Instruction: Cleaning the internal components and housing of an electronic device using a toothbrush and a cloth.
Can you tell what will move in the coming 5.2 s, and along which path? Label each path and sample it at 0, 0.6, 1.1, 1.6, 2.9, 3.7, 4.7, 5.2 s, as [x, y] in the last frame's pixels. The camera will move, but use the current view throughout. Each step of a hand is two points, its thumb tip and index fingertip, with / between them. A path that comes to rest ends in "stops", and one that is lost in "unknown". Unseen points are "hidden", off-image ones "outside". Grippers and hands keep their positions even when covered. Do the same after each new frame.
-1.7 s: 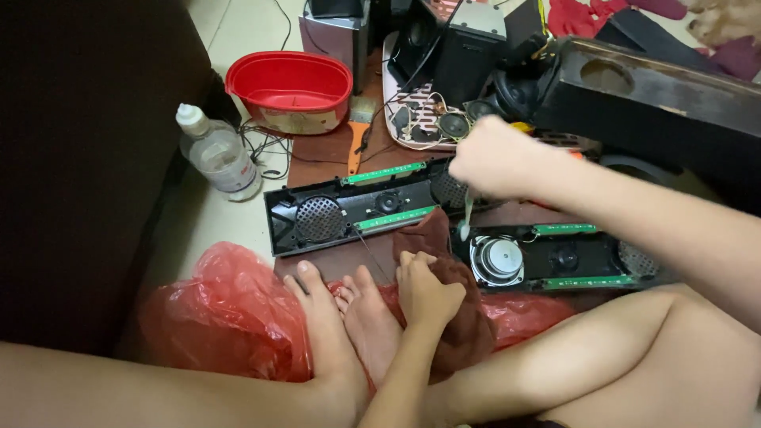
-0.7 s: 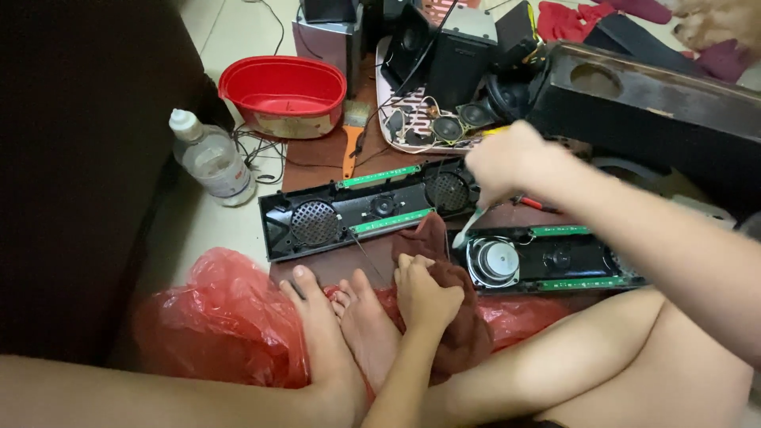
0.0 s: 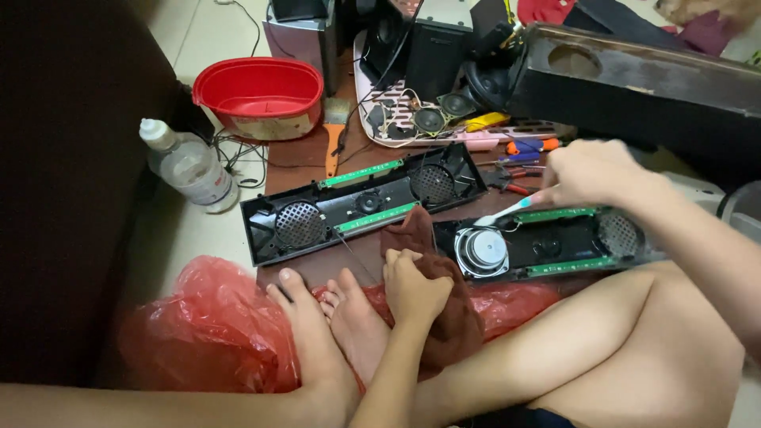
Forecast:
teal and white toothbrush: [524, 203] [480, 194] [515, 194] [535, 200] [535, 171] [521, 189] [557, 180] [579, 189]
brown cloth: [445, 291] [443, 293] [443, 290] [443, 293] [464, 253] stops
left hand: [441, 275]/[423, 266] [438, 281]/[425, 268] [439, 271]/[423, 265] [440, 277]/[422, 261] [459, 235]/[458, 202] stops
right hand: [541, 207]/[558, 196] [494, 186]/[502, 170] [524, 192]/[549, 168] [551, 202]/[570, 191] [544, 146]/[549, 155] [520, 179]/[521, 181] [572, 167]/[570, 167] [597, 165]/[596, 167]

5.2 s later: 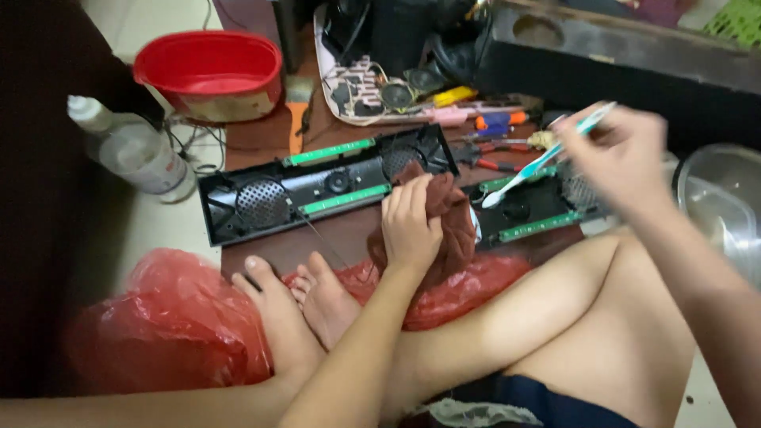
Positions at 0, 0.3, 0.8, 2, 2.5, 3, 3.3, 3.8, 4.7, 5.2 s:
teal and white toothbrush: [547, 156] [530, 200] [520, 203] [548, 221] [574, 202] [561, 214] [564, 218] [520, 206] [487, 217] [459, 214]
brown cloth: [442, 231] [446, 231] [444, 228] [445, 228] [445, 235] [409, 238] [427, 245] [423, 242] [415, 246] [412, 243]
black speaker housing with silver driver: [516, 208] [515, 210] [515, 206] [530, 209] [535, 213] [551, 212] [547, 208] [544, 208] [529, 206] [534, 200]
left hand: [432, 215]/[430, 177] [434, 215]/[431, 178] [435, 213]/[432, 176] [437, 211]/[435, 175] [433, 218]/[437, 181] [397, 206]/[375, 189] [422, 241]/[423, 205] [423, 239]/[419, 210] [416, 239]/[410, 209] [416, 238]/[409, 208]
right hand: [563, 130]/[563, 133] [531, 175]/[544, 199] [511, 194]/[526, 211] [547, 231]/[553, 233] [577, 216]/[578, 212] [562, 226]/[553, 217] [557, 203]/[558, 229] [514, 190]/[508, 222] [482, 222]/[482, 236] [449, 218]/[457, 229]

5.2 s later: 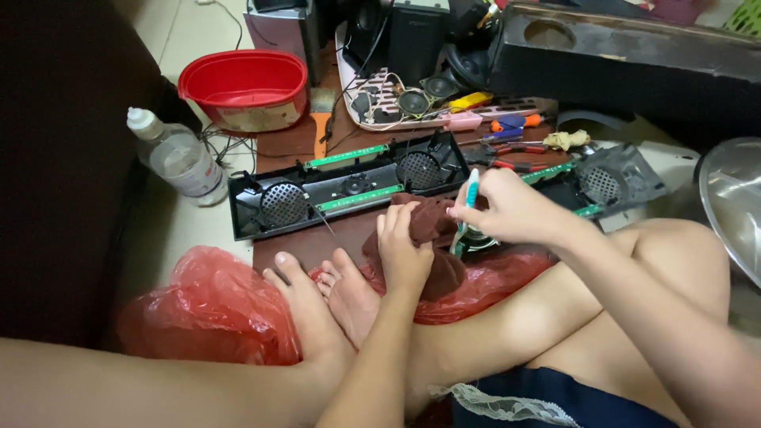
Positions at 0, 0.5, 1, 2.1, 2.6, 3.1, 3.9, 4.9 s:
teal and white toothbrush: [467, 208] [561, 221] outside outside outside [695, 235] [533, 214] [509, 207]
brown cloth: [426, 240] [477, 209] [484, 226] [454, 213] [442, 220] [403, 231] [365, 231] [364, 229]
black speaker housing with silver driver: [542, 197] [545, 208] [545, 208] [552, 200] [542, 193] [495, 208] [465, 203] [459, 200]
left hand: [429, 235]/[421, 207] [481, 201]/[470, 163] [485, 220]/[493, 188] [527, 252]/[518, 167] [521, 251]/[504, 172] [469, 265]/[456, 179] [484, 243]/[464, 155] [491, 240]/[462, 167]
right hand: [458, 212]/[466, 222] [553, 217]/[556, 228] outside outside outside unknown

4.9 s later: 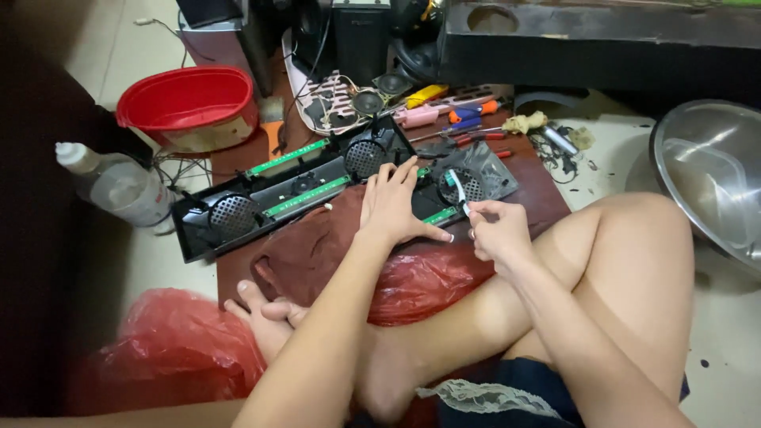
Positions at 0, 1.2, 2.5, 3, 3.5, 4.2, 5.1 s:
teal and white toothbrush: [465, 204] [503, 196] [479, 217] [486, 234] [496, 218] [531, 214] [492, 154]
brown cloth: [319, 244] [322, 250] [331, 257] [331, 257] [328, 257] [331, 254] [324, 251]
left hand: [447, 241]/[413, 169] [448, 241]/[413, 169] [447, 248]/[429, 173] [447, 249]/[428, 174] [446, 251]/[428, 176] [442, 247]/[424, 173] [450, 247]/[417, 172]
right hand: [475, 215]/[471, 207] [518, 219]/[506, 211] [498, 231]/[486, 223] [513, 247]/[499, 242] [518, 220]/[506, 220] [552, 217]/[538, 218] [489, 146]/[489, 146]

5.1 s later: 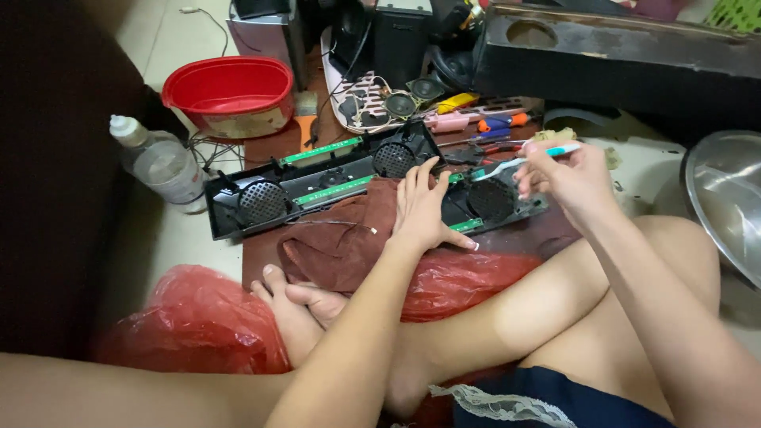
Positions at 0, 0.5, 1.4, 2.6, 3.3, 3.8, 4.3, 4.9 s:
teal and white toothbrush: [526, 160] [503, 146] [493, 147] [501, 138] [674, 199] outside outside outside
right hand: [524, 153]/[523, 153] [504, 132]/[500, 149] [492, 121]/[491, 138] [522, 132]/[504, 137] outside outside unknown

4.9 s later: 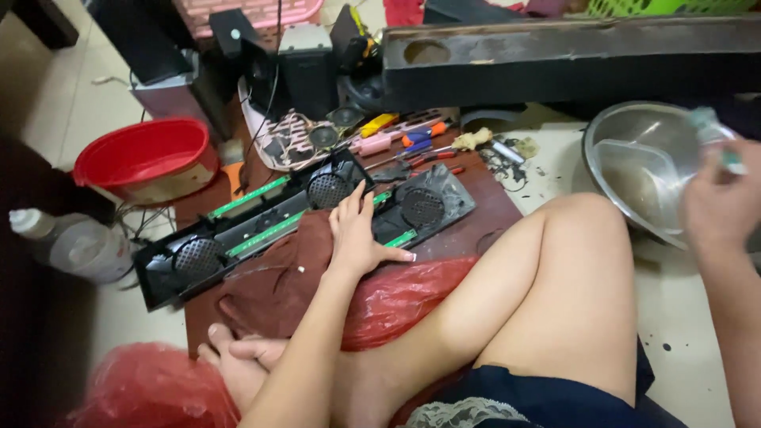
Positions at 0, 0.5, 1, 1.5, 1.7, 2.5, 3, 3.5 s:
teal and white toothbrush: [717, 140] [482, 151] [455, 143] [441, 147] [444, 145] [485, 158] [461, 174] [460, 197]
right hand: [717, 161]/[720, 153] [481, 137]/[487, 152] [456, 120]/[463, 142] [444, 126]/[452, 144] [450, 118]/[457, 138] [485, 143]/[490, 152] [454, 162]/[464, 164] [468, 193]/[467, 195]

